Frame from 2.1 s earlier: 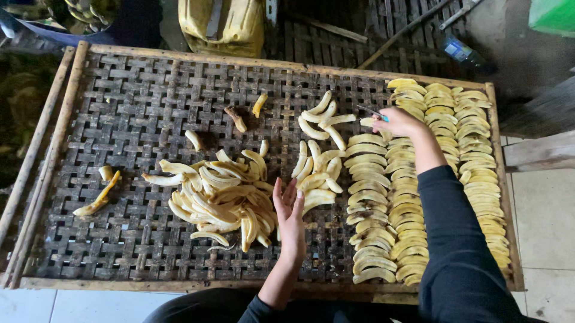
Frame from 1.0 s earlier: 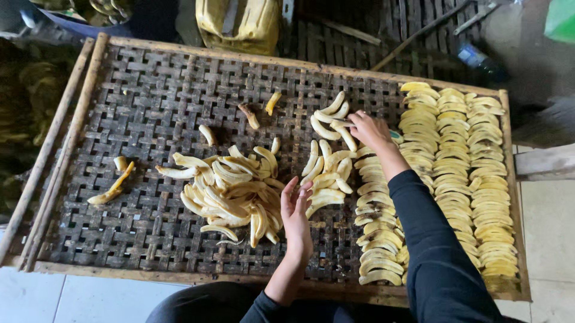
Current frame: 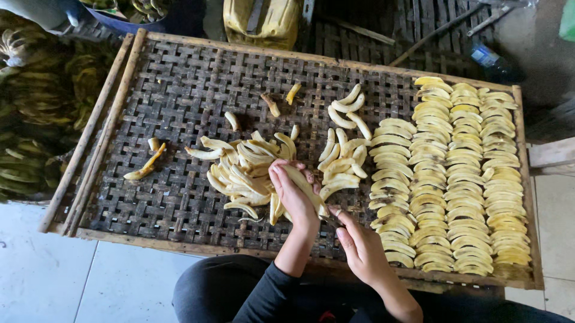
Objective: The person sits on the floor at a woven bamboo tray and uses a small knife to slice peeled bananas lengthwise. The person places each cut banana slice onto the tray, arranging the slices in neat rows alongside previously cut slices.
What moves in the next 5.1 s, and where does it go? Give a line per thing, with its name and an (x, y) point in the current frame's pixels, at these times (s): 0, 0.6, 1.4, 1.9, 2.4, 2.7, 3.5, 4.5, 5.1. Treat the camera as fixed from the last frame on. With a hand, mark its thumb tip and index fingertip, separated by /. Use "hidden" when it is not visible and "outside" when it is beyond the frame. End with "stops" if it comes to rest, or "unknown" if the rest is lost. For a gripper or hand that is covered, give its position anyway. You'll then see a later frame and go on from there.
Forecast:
small knife with teal handle: (331, 219) (337, 214) hidden hidden hidden (381, 151) (396, 102) (399, 95) (379, 114)
peeled banana: (303, 187) (314, 192) (333, 205) (337, 200) (328, 213) (324, 205) (325, 212) (386, 102) (393, 106)
banana slice: hidden hidden hidden hidden hidden (354, 156) (384, 114) (390, 115) (390, 115)
left hand: (276, 166)/(286, 164) (287, 168)/(297, 167) (313, 174)/(324, 176) (322, 172)/(341, 164) (324, 176)/(349, 170) (320, 178)/(335, 174) (321, 185)/(330, 180) (311, 175)/(298, 168) (308, 180)/(298, 174)
right hand: (340, 231)/(336, 209) (338, 220)/(336, 201) (340, 198)/(337, 181) (345, 184)/(351, 169) (345, 210)/(339, 199) (362, 154)/(358, 148) (383, 105)/(385, 99) (381, 96)/(382, 93) (360, 112)/(369, 112)

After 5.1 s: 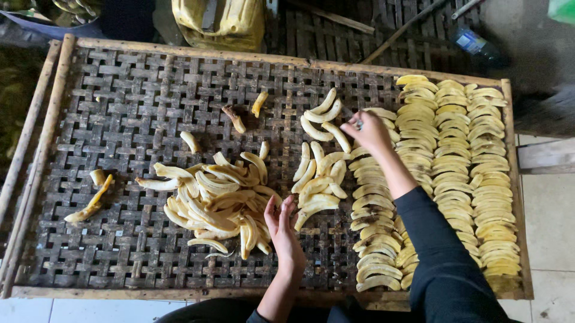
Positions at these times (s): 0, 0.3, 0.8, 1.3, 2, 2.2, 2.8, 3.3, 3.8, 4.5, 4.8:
small knife with teal handle: (359, 123) (340, 135) (350, 178) (316, 238) (343, 154) (324, 130) (310, 180) (297, 227) (290, 238) hidden hidden
peeled banana: (339, 136) (334, 131) (325, 173) (301, 254) (290, 250) stops
peeled banana: (325, 117) (325, 117) (325, 117) (325, 117) (325, 117) (319, 116) (320, 116) (272, 196) (262, 199) (278, 204) (291, 206)
left hand: (283, 205)/(273, 196) (288, 207)/(282, 198) (295, 198)/(287, 186) (295, 214)/(298, 208) (286, 194)/(286, 186) (291, 195)/(293, 190) (289, 193)/(293, 189) (243, 179)/(256, 171) (215, 195)/(232, 182) (238, 189)/(254, 185) (258, 185)/(273, 186)
right hand: (338, 122)/(349, 121) (330, 137)/(342, 128) (328, 182)/(331, 178) (305, 245)/(311, 230) (322, 148)/(329, 144) (299, 118)/(311, 102) (309, 120)/(312, 102) (289, 228)/(281, 209) (295, 250)/(293, 227) (295, 231)/(290, 207) (295, 221)/(291, 201)

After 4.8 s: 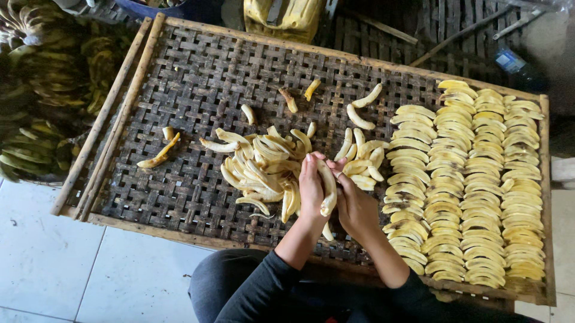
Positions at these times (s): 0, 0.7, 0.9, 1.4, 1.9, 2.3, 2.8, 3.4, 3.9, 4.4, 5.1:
small knife with teal handle: hidden (368, 175) (392, 162) (408, 156) (441, 91) (436, 93) (397, 143) (445, 81) (437, 90) (357, 203) (369, 170)
peeled banana: (329, 185) (355, 196) (359, 190) (372, 161) (365, 153) (367, 152) (361, 151) (429, 89) stops
thick peeled banana: (363, 183) (363, 183) (363, 183) (363, 183) (363, 183) (363, 183) (363, 183) (363, 183) (363, 183) (344, 188) (352, 160)
left hand: (309, 155)/(322, 158) (339, 162)/(364, 159) (343, 153)/(375, 151) (374, 128)/(400, 131) (354, 133)/(362, 125) (354, 132)/(363, 123) (350, 142)/(349, 135) (359, 131)/(340, 122) (319, 141)/(308, 137) (284, 150)/(280, 143) (284, 137)/(286, 124)
right hand: (338, 191)/(337, 172) (367, 182)/(372, 165) (386, 171)/(400, 148) (395, 163)/(395, 149) (420, 92)/(419, 89) (415, 92)/(414, 90) (383, 139)/(380, 145) (424, 81)/(420, 79) (432, 84)/(434, 71) (345, 195)/(341, 193) (353, 179)/(348, 158)

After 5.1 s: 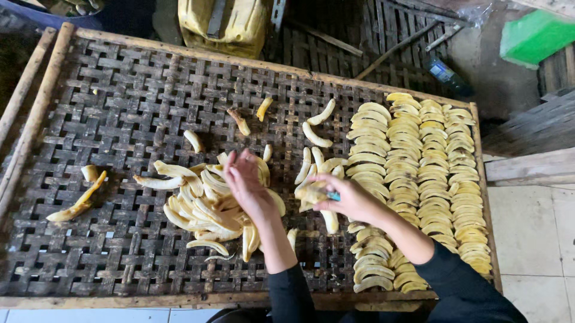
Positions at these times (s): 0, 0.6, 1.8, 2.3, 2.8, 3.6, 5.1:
small knife with teal handle: (327, 194) (324, 215) hidden hidden (339, 158) (367, 121) (349, 131)
thick peeled banana: (310, 193) (286, 181) (312, 185) (325, 188) (330, 185) (314, 183) (329, 132)
banana slice: hidden hidden hidden hidden hidden (343, 125) (373, 101)
left hand: (233, 168)/(235, 152) (250, 176)/(259, 162) (281, 163)/(290, 164) (299, 161)/(308, 164) (309, 157)/(326, 147) (296, 162)/(312, 150) (292, 165)/(265, 161)
right hand: (312, 204)/(304, 183) (332, 226)/(321, 201) (330, 196)/(321, 176) (330, 181)/(325, 162) (338, 162)/(339, 143) (351, 125)/(344, 119) (336, 141)/(339, 142)

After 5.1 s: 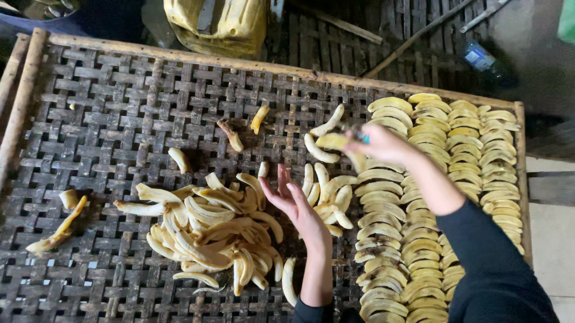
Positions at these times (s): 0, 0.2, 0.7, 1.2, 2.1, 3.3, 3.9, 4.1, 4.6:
small knife with teal handle: (361, 136) (398, 73) (396, 78) (333, 144) (318, 245) (303, 309) (316, 284) (316, 274) (325, 267)
thick peeled banana: (336, 142) (382, 82) (384, 94) (390, 93) stops
peeled banana: (317, 152) (317, 152) (317, 152) (314, 147) (291, 246) (272, 300) (281, 289) (287, 286) (303, 286)
left hand: (290, 185)/(261, 177) (279, 184)/(251, 178) (260, 187)/(236, 181) (252, 191)/(233, 187) (275, 218)/(277, 205) (240, 254)/(254, 245) (251, 247)/(264, 240) (258, 242)/(271, 236) (280, 238)/(294, 241)
right hand: (345, 149)/(349, 149) (381, 78)/(382, 75) (378, 84)/(376, 78) (315, 153)/(325, 144) (296, 243)/(303, 240) (307, 313)/(302, 289) (305, 291)/(300, 272) (308, 280)/(302, 260) (314, 272)/(308, 254)

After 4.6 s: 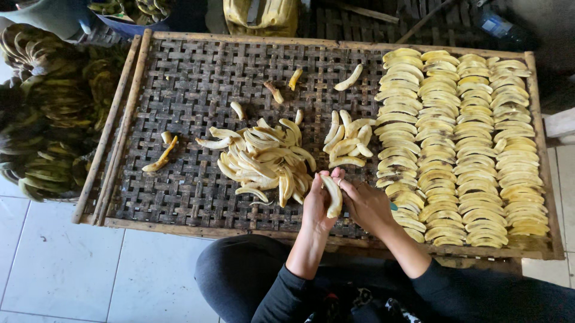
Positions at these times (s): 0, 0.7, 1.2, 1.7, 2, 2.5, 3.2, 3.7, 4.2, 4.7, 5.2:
small knife with teal handle: (352, 188) (377, 173) (371, 192) (366, 209) (366, 219) (373, 220) (364, 209) (361, 211) (347, 201) (331, 209) hidden
peeled banana: hidden hidden (325, 210) (325, 210) (325, 210) (325, 210) (320, 192) (333, 197) (318, 185) (309, 182) (316, 187)
peeled banana: (334, 196) (337, 200) (326, 201) (305, 187) (318, 193) (320, 196) (359, 222) (356, 223) (363, 223) (372, 222) (372, 222)
banana slice: hidden (347, 177) (350, 184) (354, 214) (362, 230) (365, 231) (375, 230) stops
left hand: (315, 174)/(327, 174) (323, 171)/(343, 163) (329, 174)/(344, 170) (307, 162)/(314, 162) (323, 169)/(331, 172) (324, 170)/(332, 169) (321, 225)/(329, 207) (325, 199)/(333, 189) (294, 165)/(308, 166) (283, 163)/(296, 167) (296, 168)/(305, 171)
right hand: (344, 194)/(338, 177) (373, 173)/(365, 150) (364, 192)/(364, 168) (357, 219)/(360, 211) (351, 227)/(351, 221) (361, 226)/(364, 223) (358, 219)/(358, 215) (356, 220)/(357, 217) (346, 207)/(345, 193) (333, 218)/(329, 198) (332, 214)/(332, 196)

